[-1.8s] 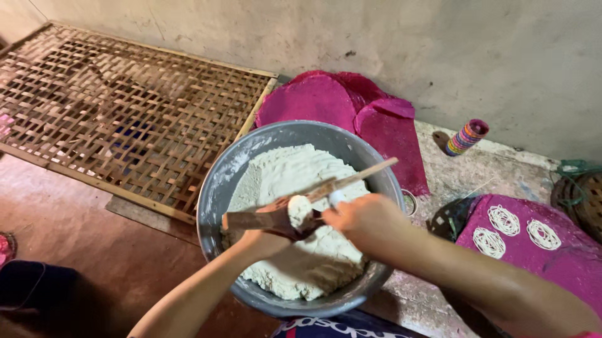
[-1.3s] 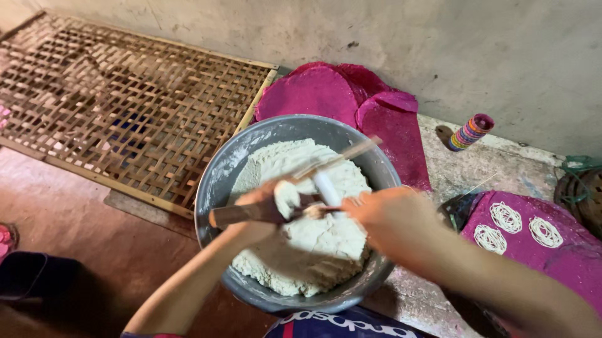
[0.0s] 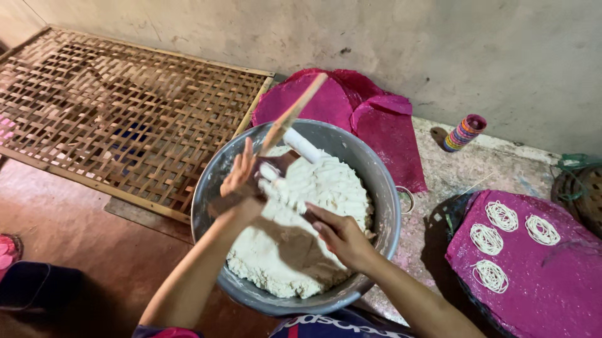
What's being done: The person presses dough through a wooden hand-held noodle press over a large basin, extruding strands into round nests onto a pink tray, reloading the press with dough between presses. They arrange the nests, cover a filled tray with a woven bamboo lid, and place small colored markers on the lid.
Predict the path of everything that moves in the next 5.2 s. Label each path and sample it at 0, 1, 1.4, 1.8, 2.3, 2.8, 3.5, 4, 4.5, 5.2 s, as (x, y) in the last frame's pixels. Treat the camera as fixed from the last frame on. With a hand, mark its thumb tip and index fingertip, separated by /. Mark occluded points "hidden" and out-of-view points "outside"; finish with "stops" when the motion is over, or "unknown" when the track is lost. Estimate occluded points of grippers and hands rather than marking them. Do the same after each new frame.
wooden noodle press: (268, 169) (538, 330) (591, 303) (590, 303) outside outside (589, 302) (589, 295) (592, 280) (559, 255)
flat wooden dough stick: (309, 216) (301, 243) stops
left hand: (262, 174)/(254, 148) (505, 334)/(518, 314) (590, 336)/(590, 310) (538, 220)/(578, 203) (537, 244)/(557, 238) (519, 233)/(535, 236) (511, 221)/(544, 232) (509, 286)/(496, 265) (511, 198)/(539, 204) (484, 185)/(500, 194)
right hand: (318, 226)/(308, 206) outside outside/(586, 315) outside outside outside outside outside outside (601, 277)/(588, 313)

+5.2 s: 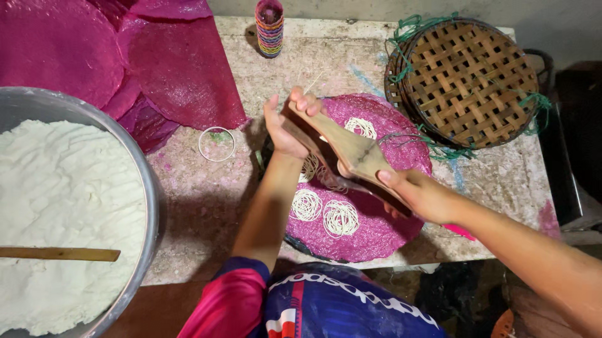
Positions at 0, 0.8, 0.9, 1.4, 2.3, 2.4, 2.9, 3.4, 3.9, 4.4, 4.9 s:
wooden noodle press: (356, 158) (377, 139) (384, 138) (412, 196) (415, 184) (415, 175) (422, 167) (413, 174) (408, 145) (410, 135) (414, 131)
left hand: (276, 97)/(295, 103) (324, 141)/(329, 132) (323, 155)/(323, 133) (338, 119)/(364, 132) (346, 117)/(364, 130) (347, 113)/(370, 123) (369, 160)/(371, 159) (342, 96)/(374, 107) (335, 85)/(352, 103) (341, 80)/(362, 93) (372, 118)/(377, 129)
right hand: (388, 171)/(387, 204) (404, 160)/(398, 183) (412, 164)/(403, 186) (445, 211)/(429, 241) (449, 201)/(445, 222) (448, 198)/(442, 212) (451, 195)/(444, 209) (445, 185)/(433, 213) (437, 157)/(439, 179) (443, 150)/(441, 164) (444, 150)/(444, 171)

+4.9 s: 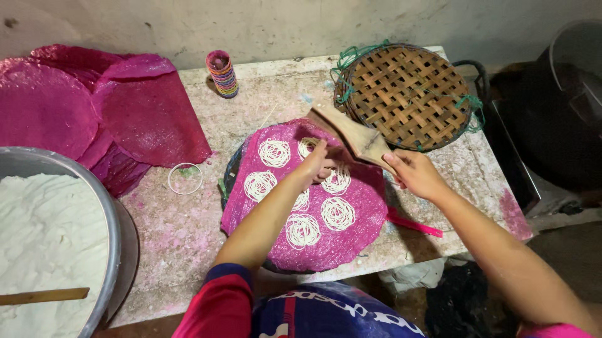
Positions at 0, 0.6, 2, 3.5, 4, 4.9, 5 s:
wooden noodle press: (360, 143) (412, 166) (451, 197) (447, 203) (441, 198) (271, 191) (270, 195)
round pink liner sheet: (150, 113) (150, 113) (96, 60) (320, 183) (304, 193) (287, 196) (287, 196)
left hand: (326, 138)/(336, 148) (161, 134)/(134, 124) (140, 56)/(130, 7) (246, 158)/(256, 131) (239, 170)/(232, 149) (177, 174)/(199, 167) (173, 171)/(192, 168)
right hand: (389, 156)/(395, 175) (431, 196)/(398, 191) (463, 230)/(426, 219) (458, 235)/(426, 223) (451, 231)/(416, 225) (310, 184)/(317, 207) (307, 183)/(320, 209)

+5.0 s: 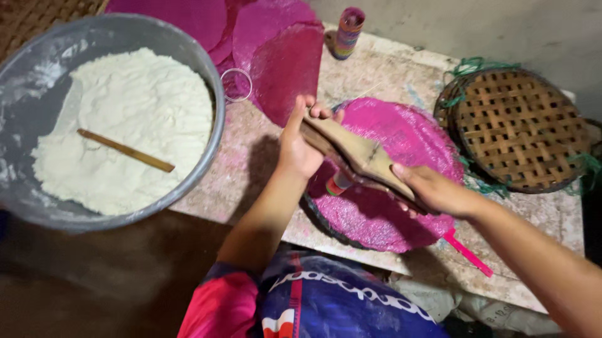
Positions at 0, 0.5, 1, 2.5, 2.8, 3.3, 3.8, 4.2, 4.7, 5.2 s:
wooden noodle press: (362, 161) (344, 163) (358, 160) (324, 264) (190, 239) (97, 172) (11, 142) outside outside outside
flat wooden dough stick: (126, 150) (126, 150) (126, 150) (126, 150) (126, 150) (126, 150) (153, 125) (110, 82) hidden hidden
left hand: (295, 101)/(309, 107) (290, 114)/(295, 128) (300, 114)/(302, 128) (294, 294)/(321, 272) (129, 248)/(157, 220) (87, 206)/(116, 199) (37, 171)/(30, 154) outside outside outside
right hand: (399, 167)/(394, 197) (376, 166)/(386, 187) (384, 163)/(391, 181) (376, 282)/(361, 227) (303, 243)/(295, 220) (148, 127)/(110, 104) (171, 132)/(164, 123) (127, 100)/(104, 81) (98, 119)/(101, 105) outside

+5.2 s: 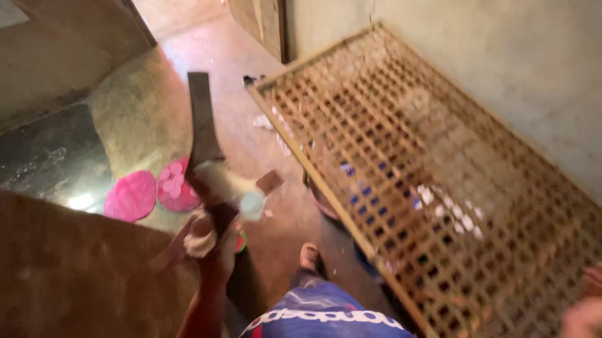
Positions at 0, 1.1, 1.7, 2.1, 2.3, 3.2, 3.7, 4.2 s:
wooden noodle press: (214, 202) (248, 39) (230, 78) (226, 96) (236, 77) (290, 122) (398, 236) (583, 317)
flat wooden dough stick: hidden outside (303, 114) (307, 115) (293, 95) (309, 163) outside outside
left hand: (228, 228)/(226, 222) (233, 52)/(238, 51) (233, 87)/(236, 86) (231, 104)/(234, 103) (240, 85)/(244, 85) (264, 118)/(272, 133) (360, 229)/(362, 239) (538, 319)/(547, 324)
right hand: (570, 233)/(572, 223) (248, 6)/outside (298, 126)/(300, 125) (296, 124)/(299, 123) (287, 104)/(292, 105) (288, 160)/(297, 161) outside outside

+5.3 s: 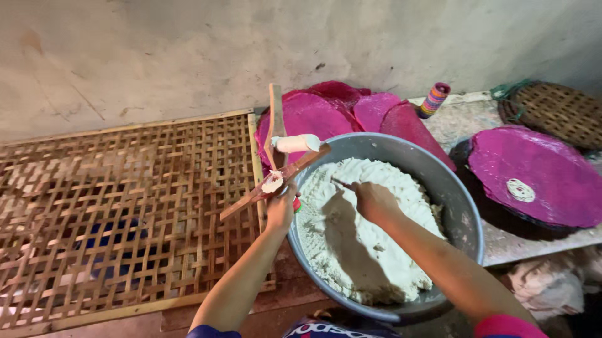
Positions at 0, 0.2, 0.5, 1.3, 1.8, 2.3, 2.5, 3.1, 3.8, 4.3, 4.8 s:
wooden noodle press: (279, 164) (278, 167) (276, 169) (339, 216) (334, 219) (324, 218) (338, 211) (306, 173) (402, 188) (590, 269) (574, 213)
flat wooden dough stick: (346, 185) (333, 206) (385, 191) (399, 210) (384, 211) (384, 211) (364, 222) (366, 221) (314, 240) stops
left hand: (293, 183)/(296, 183) (291, 183)/(286, 180) (294, 184)/(284, 177) (362, 234)/(331, 206) (346, 237)/(315, 197) (335, 232)/(326, 202) (341, 229)/(326, 191) (318, 189)/(310, 168) (374, 229)/(383, 213) (583, 286)/(552, 268) (565, 235)/(557, 211)
right hand: (361, 192)/(357, 191) (353, 213)/(342, 205) (411, 205)/(399, 199) (456, 212)/(423, 201) (456, 209)/(423, 201) (447, 217)/(415, 206) (400, 230)/(383, 219) (381, 229)/(367, 211) (482, 176)/(451, 138) outside outside/(579, 243)

